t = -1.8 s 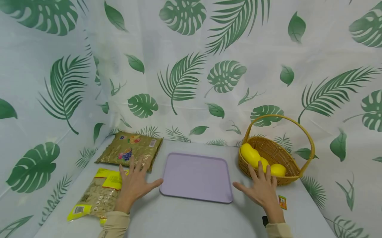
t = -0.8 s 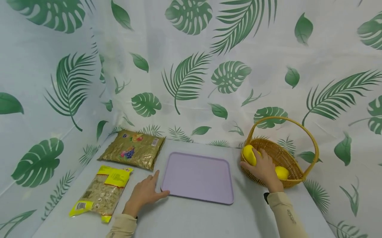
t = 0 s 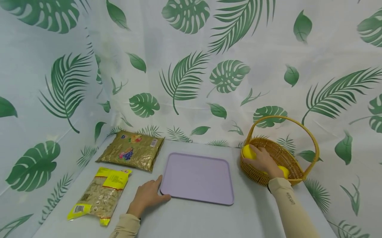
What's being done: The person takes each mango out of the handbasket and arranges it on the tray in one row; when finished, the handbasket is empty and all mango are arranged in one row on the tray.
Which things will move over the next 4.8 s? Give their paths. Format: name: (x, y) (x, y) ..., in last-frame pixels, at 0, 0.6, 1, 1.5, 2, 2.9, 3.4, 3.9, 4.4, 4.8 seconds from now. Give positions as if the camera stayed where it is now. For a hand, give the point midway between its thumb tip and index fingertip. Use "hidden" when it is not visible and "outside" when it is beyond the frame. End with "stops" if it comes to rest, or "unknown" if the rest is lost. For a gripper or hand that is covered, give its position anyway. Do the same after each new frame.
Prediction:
yellow mango: (249, 153) (250, 152) (250, 149) (239, 150) (219, 156) (190, 166) (179, 165) (172, 164) stops
right hand: (252, 152) (255, 150) (255, 146) (243, 144) (222, 149) (196, 163) (185, 162) (178, 160) (177, 160) (185, 157)

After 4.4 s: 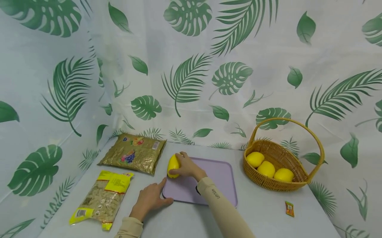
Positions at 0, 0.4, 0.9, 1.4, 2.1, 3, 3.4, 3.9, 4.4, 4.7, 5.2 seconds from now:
yellow mango: (266, 169) (266, 169) (266, 169) (266, 169) (266, 169) (264, 168) (264, 167) (265, 166) (263, 160) (255, 158) (240, 159)
right hand: (179, 162) (187, 159) (210, 154) (237, 152) (263, 161) (267, 166) (268, 165) (269, 160) (265, 154) (258, 152) (244, 152)

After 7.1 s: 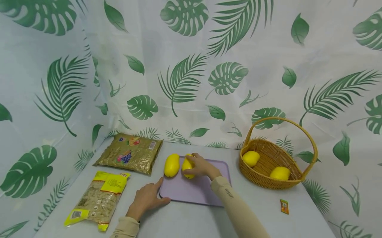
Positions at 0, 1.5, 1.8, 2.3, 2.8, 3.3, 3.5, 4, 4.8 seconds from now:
right hand: (191, 163) (207, 157) (220, 154) (238, 150) (249, 149) (252, 151) (253, 151) stops

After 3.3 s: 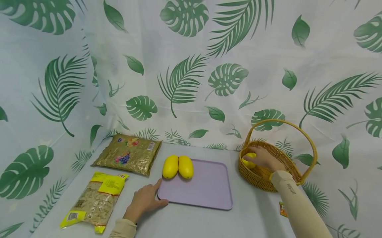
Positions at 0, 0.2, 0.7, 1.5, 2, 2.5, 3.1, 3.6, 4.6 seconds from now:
yellow mango: (249, 160) (249, 160) (249, 160) (249, 159) (253, 157) (252, 155) (243, 157) (228, 159) (202, 170)
right hand: (251, 153) (252, 153) (254, 154) (251, 156) (256, 153) (255, 150) (246, 152) (232, 157) (205, 168)

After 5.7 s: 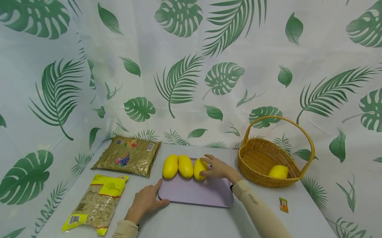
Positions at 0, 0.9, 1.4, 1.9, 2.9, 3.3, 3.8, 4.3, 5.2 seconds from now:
yellow mango: (278, 173) (278, 173) (278, 173) (278, 173) (273, 170) (270, 170) (270, 166) (261, 157) (229, 157)
right hand: (206, 165) (247, 154) (265, 156) (276, 161) (276, 166) (274, 168) (275, 162) (266, 155) (235, 157)

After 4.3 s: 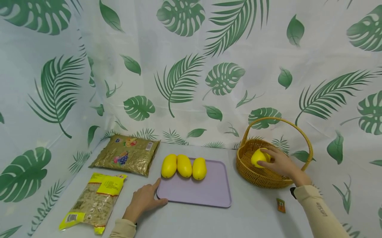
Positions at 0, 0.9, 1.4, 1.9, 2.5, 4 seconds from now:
yellow mango: (261, 158) (229, 158) (217, 168) (213, 171) stops
left hand: (170, 189) (170, 189) (170, 189) (170, 189) (170, 189) (169, 166)
right hand: (265, 156) (234, 157) (222, 168) (218, 171) (224, 166) (237, 173)

